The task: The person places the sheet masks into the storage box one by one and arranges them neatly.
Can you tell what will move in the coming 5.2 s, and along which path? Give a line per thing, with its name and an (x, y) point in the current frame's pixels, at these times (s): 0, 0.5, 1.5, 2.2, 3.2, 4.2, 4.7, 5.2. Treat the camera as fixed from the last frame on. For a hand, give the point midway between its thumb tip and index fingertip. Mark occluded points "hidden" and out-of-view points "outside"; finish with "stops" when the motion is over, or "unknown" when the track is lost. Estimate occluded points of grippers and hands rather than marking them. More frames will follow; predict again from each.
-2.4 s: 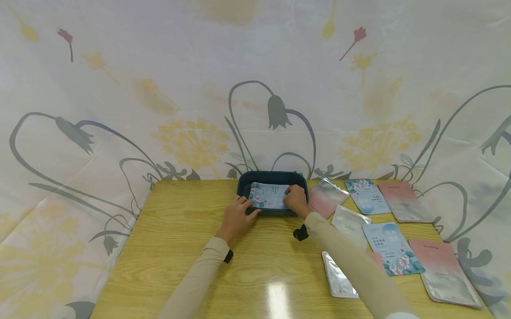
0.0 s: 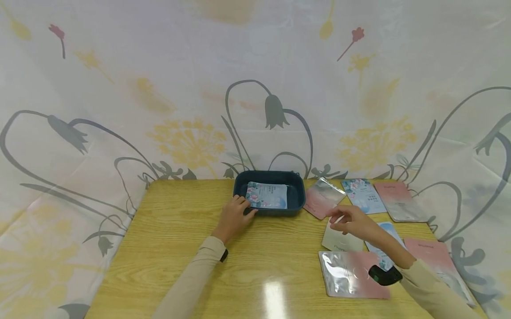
pink and silver sheet mask packet: (353, 274) (353, 274) (353, 274) (362, 276) (359, 283) (351, 271) (342, 257) (331, 244)
right hand: (329, 221) (349, 230) (380, 264) (379, 276) (375, 279) (365, 261) (359, 247) (353, 236)

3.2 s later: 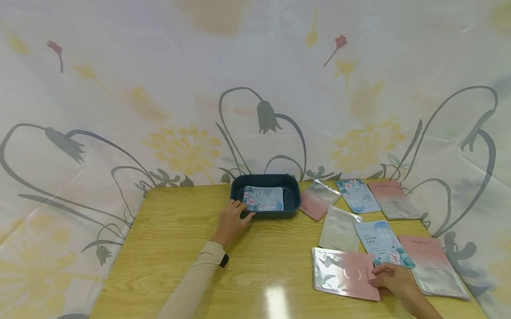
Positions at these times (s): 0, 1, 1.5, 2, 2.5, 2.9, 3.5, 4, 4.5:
pink and silver sheet mask packet: (346, 274) (336, 263) (329, 249) (322, 237) (313, 225) (306, 219) (296, 210) (286, 202) (279, 196)
right hand: (371, 277) (361, 259) (354, 245) (348, 234) (339, 221) (332, 214) (320, 206) (310, 198) (302, 193)

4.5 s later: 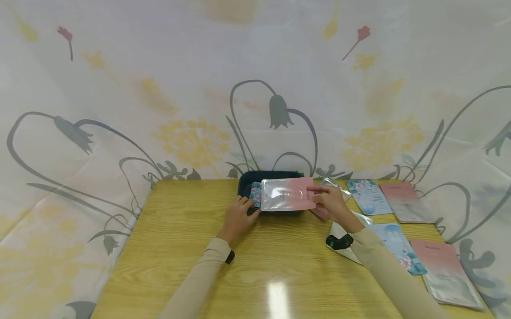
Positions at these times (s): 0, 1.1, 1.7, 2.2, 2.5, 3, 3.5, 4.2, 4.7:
pink and silver sheet mask packet: (288, 194) (273, 191) (271, 195) stops
right hand: (312, 192) (293, 186) (291, 193) (293, 192) (293, 191) (304, 192) (317, 197) (335, 203) (345, 208)

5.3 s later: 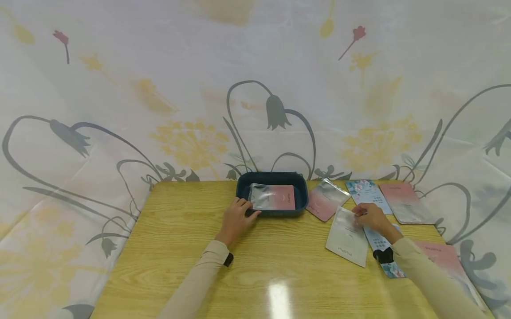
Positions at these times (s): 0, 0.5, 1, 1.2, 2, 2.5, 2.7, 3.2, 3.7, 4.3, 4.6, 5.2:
cream and silver sheet mask packet: (348, 236) (348, 236) (340, 240) (339, 241) (334, 243) (329, 246) (328, 246) (322, 241) (314, 231) (309, 220) (307, 215) (295, 208)
right hand: (354, 215) (353, 217) (350, 222) (350, 224) (351, 223) (355, 229) (355, 229) (352, 225) (345, 216) (339, 207) (334, 202) (326, 197)

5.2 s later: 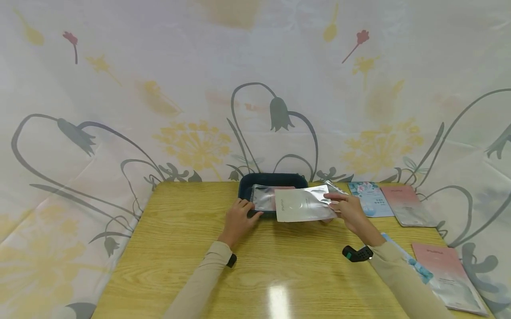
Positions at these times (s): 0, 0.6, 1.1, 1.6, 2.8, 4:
cream and silver sheet mask packet: (304, 204) (291, 197) (281, 192) (278, 192) (274, 196) (275, 197)
right hand: (328, 199) (315, 193) (304, 189) (301, 189) (296, 195) (309, 207)

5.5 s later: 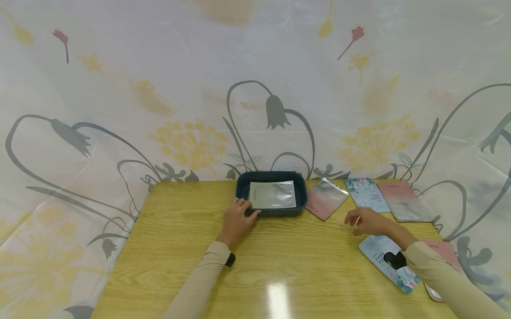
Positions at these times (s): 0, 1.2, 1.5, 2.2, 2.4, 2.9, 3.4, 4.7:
blue floral sheet mask packet: (389, 261) (394, 269) (383, 264) (350, 257) (342, 251) (331, 224) (313, 202) (280, 191)
right hand: (349, 228) (378, 240) (377, 237) (361, 239) (355, 234) (348, 215) (332, 197) (300, 186)

